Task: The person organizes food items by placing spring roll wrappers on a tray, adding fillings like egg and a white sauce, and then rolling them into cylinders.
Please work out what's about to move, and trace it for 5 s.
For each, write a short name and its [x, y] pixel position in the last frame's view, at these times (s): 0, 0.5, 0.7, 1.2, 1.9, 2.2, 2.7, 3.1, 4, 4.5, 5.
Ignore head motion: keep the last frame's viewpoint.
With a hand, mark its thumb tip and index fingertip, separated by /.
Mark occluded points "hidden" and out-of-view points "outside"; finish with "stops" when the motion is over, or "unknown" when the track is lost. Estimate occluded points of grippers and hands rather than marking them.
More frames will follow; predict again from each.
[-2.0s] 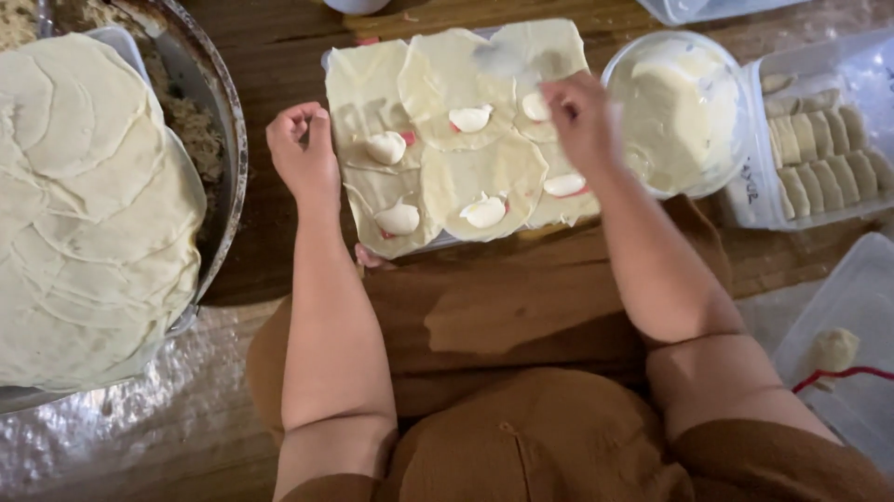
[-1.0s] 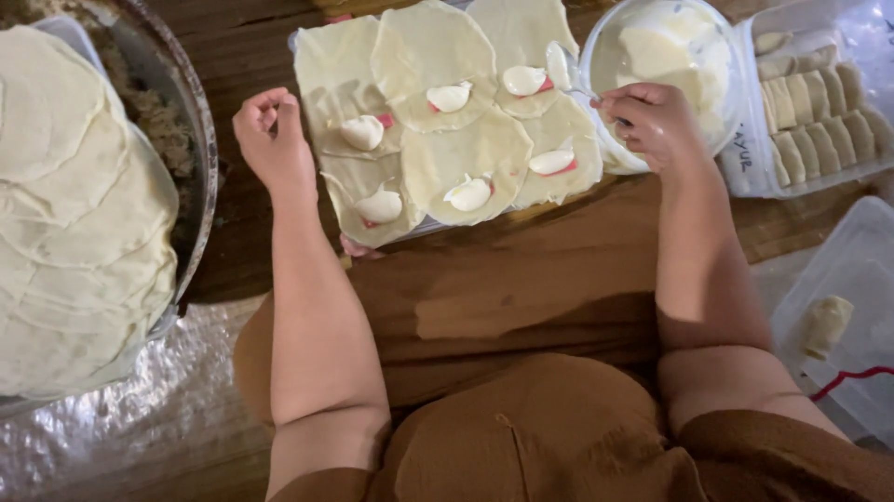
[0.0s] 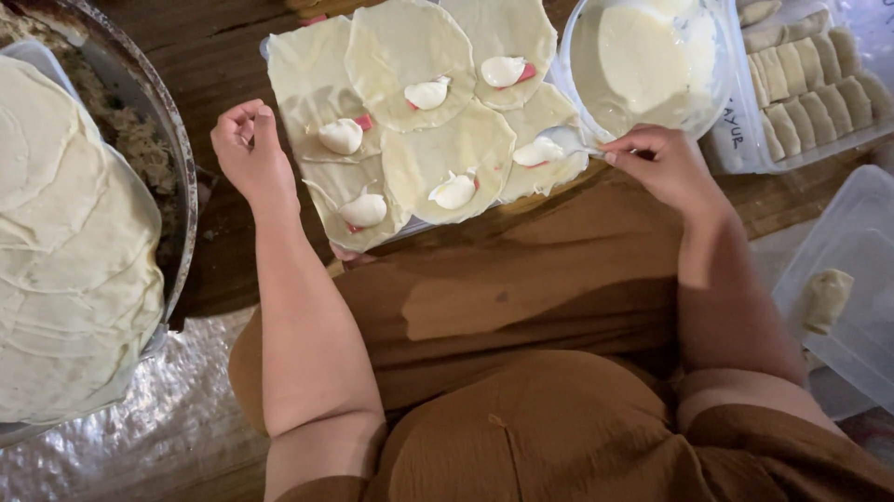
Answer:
metal spoon: [587, 148] [598, 131] [599, 134] [479, 76] [484, 52] [662, 57] [642, 113] [676, 129] stops
egg-filled spring roll wrapper: [411, 66] [411, 66] [411, 66] [411, 66] [411, 66] [411, 66] [411, 66] [411, 66] [409, 86] [406, 79] [401, 78]
left hand: [263, 110]/[256, 108] [260, 113]/[263, 110] [257, 112]/[260, 109] [253, 113]/[254, 109] [260, 115]/[263, 111] [262, 114]/[256, 108] [293, 124]/[255, 125] [297, 113]/[267, 130] [403, 148]/[391, 137] [392, 123]/[383, 127] [369, 110]/[366, 119]
right hand: [612, 158]/[609, 149] [620, 146]/[612, 140] [620, 142]/[614, 138] [510, 84]/[502, 81] [509, 66]/[500, 60] [666, 67]/[666, 60] [658, 106]/[644, 110] [594, 135]/[597, 152] [479, 120]/[477, 114] [458, 95]/[461, 92] [418, 107]/[413, 112]

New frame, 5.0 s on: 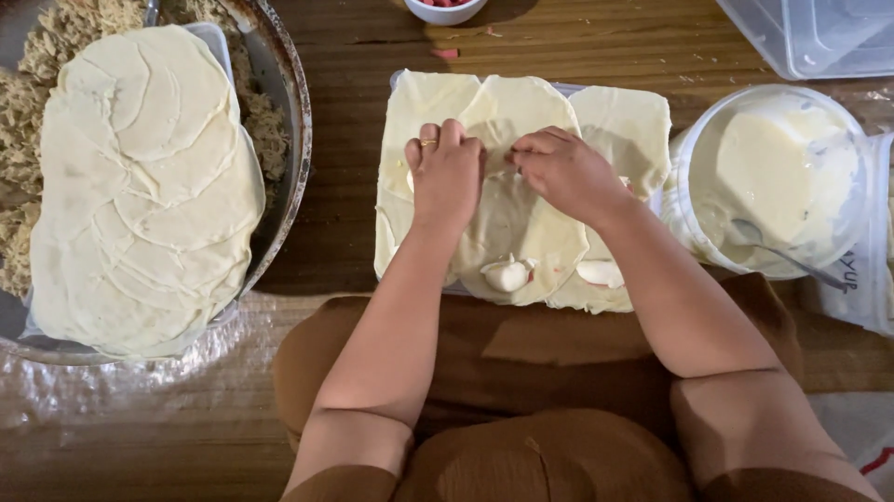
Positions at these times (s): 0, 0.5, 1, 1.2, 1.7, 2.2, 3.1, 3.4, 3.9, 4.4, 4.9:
egg-filled spring roll wrapper: [514, 132] [517, 134] [530, 136] [529, 137] [517, 128] [517, 132] [514, 92] [516, 98] [515, 95] [551, 105] [610, 266]
left hand: [478, 159]/[471, 165] [462, 179]/[464, 175] [505, 182]/[506, 172] [512, 190]/[511, 159] [503, 163]/[487, 144] [503, 165]/[508, 154] [488, 92]/[495, 86] [500, 118]/[502, 99] [492, 99]/[494, 87] [565, 147]/[563, 101] [594, 298]/[708, 285]
right hand: [526, 169]/[519, 171] [564, 150]/[552, 148] [580, 169]/[578, 167] [566, 157]/[566, 154] [546, 169]/[544, 168] [542, 174]/[540, 149] [546, 97]/[541, 89] [541, 120]/[529, 93] [548, 100]/[544, 79] [580, 113]/[580, 65] outside/[787, 367]

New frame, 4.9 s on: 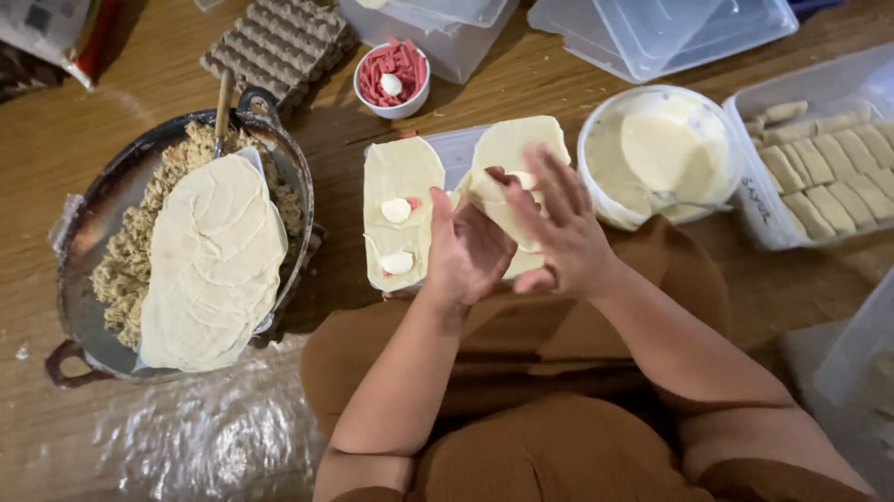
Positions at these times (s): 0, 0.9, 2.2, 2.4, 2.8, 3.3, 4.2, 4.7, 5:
egg-filled spring roll wrapper: [492, 202] [804, 282] [824, 167] [820, 168] hidden hidden hidden hidden hidden
egg-filled spring roll wrapper: [478, 243] [478, 243] [478, 243] [478, 243] [478, 243] [481, 238] [475, 228] [480, 229] [486, 227]
left hand: [439, 189]/[503, 171] [557, 254]/[584, 222] [360, 259]/[362, 250] [375, 251]/[381, 243] [422, 232]/[418, 224] [455, 281]/[452, 280] [440, 257]/[436, 261] [431, 265]/[433, 262] [453, 260]/[458, 256]
right hand: [523, 291]/[517, 180] [813, 278]/[797, 248] [810, 164]/[828, 155] [832, 145]/[838, 155] [801, 92]/[798, 88] [501, 291]/[503, 273] [465, 259]/[467, 260] [516, 226]/[517, 226] [529, 228]/[536, 225]

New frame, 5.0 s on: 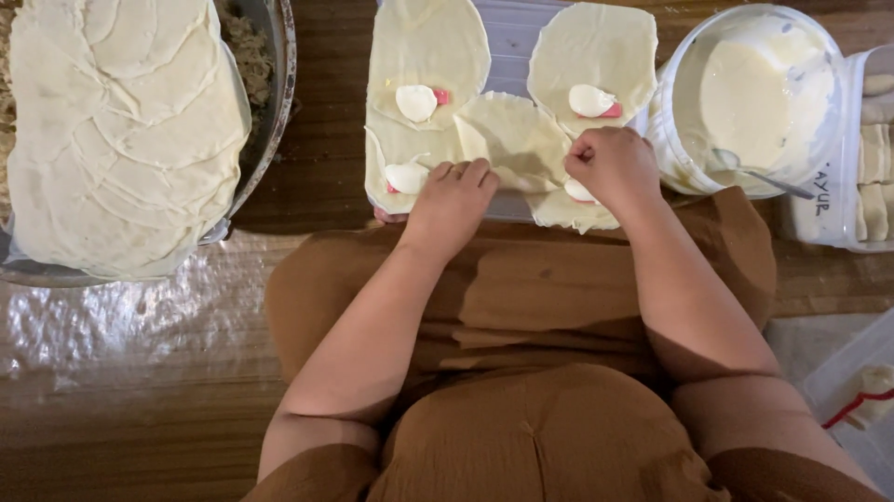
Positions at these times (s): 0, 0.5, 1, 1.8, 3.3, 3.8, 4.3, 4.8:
egg-filled spring roll wrapper: [511, 145] [499, 145] [499, 145] [500, 145] [506, 104] [512, 84] [514, 84] [522, 68]
left hand: [475, 188]/[483, 185] [472, 193]/[479, 176] [472, 168]/[476, 154] [478, 178]/[476, 162] [485, 101]/[478, 93] [487, 96]/[492, 70] [456, 43]/[543, 44] [439, 62]/[525, 27]
right hand: [569, 161]/[576, 158] [512, 147]/[513, 145] [509, 154]/[517, 144] [510, 189]/[510, 158] [533, 103]/[532, 95] [530, 90]/[524, 68] [538, 63]/[544, 8] [525, 96]/[555, 23]

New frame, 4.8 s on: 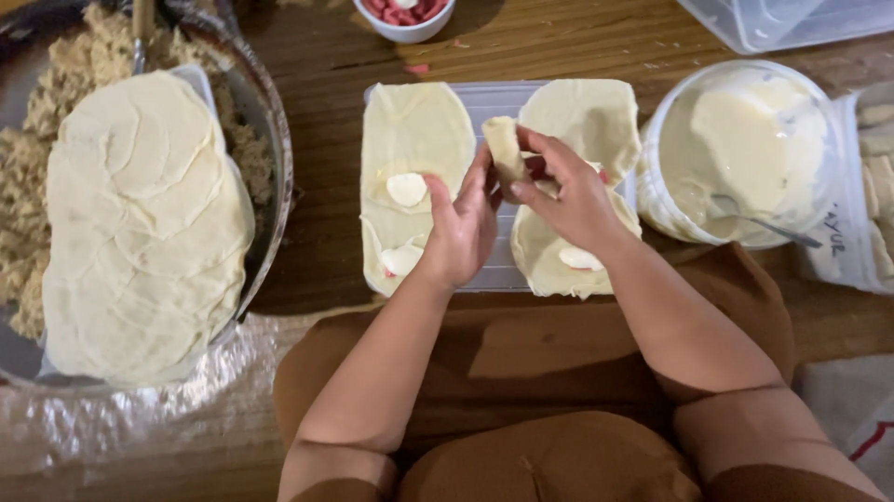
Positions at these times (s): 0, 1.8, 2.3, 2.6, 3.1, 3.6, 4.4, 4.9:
egg-filled spring roll wrapper: [416, 146] [416, 146] [430, 147] [429, 145] [420, 139] [418, 132] [432, 135] [422, 136]
left hand: [420, 179]/[500, 133] [358, 144]/[351, 131] [390, 204]/[383, 191] [392, 204]/[382, 200] [385, 192]/[379, 190] [377, 167]/[376, 164] [377, 163]/[374, 159] [372, 162]/[373, 154]
right hand: [508, 191]/[529, 126] outside [470, 204]/[461, 197] [435, 212]/[435, 212] [428, 160]/[430, 152] [390, 178]/[386, 179] [474, 184]/[466, 163] [437, 164]/[436, 161]

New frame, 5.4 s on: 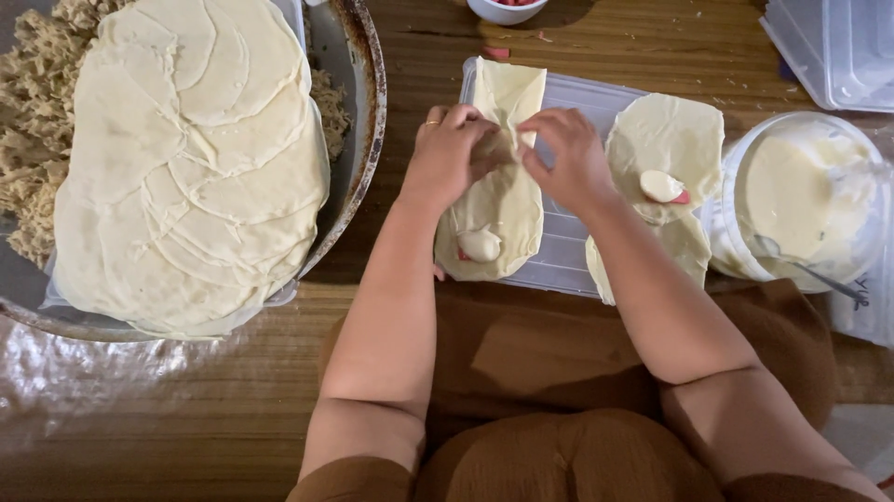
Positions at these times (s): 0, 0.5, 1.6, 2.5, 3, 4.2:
egg-filled spring roll wrapper: [506, 119] [505, 117] [510, 84] [511, 93] [514, 72] [553, 210]
left hand: [501, 162]/[491, 135] [483, 162]/[487, 137] [474, 82]/[484, 67] [489, 110]/[483, 94] [496, 95]/[487, 62] [479, 200]/[570, 191]
right hand: [525, 148]/[522, 132] [533, 106]/[550, 98] [535, 88]/[532, 80] [530, 112]/[533, 84] [530, 101]/[531, 56] [537, 346]/[575, 225]

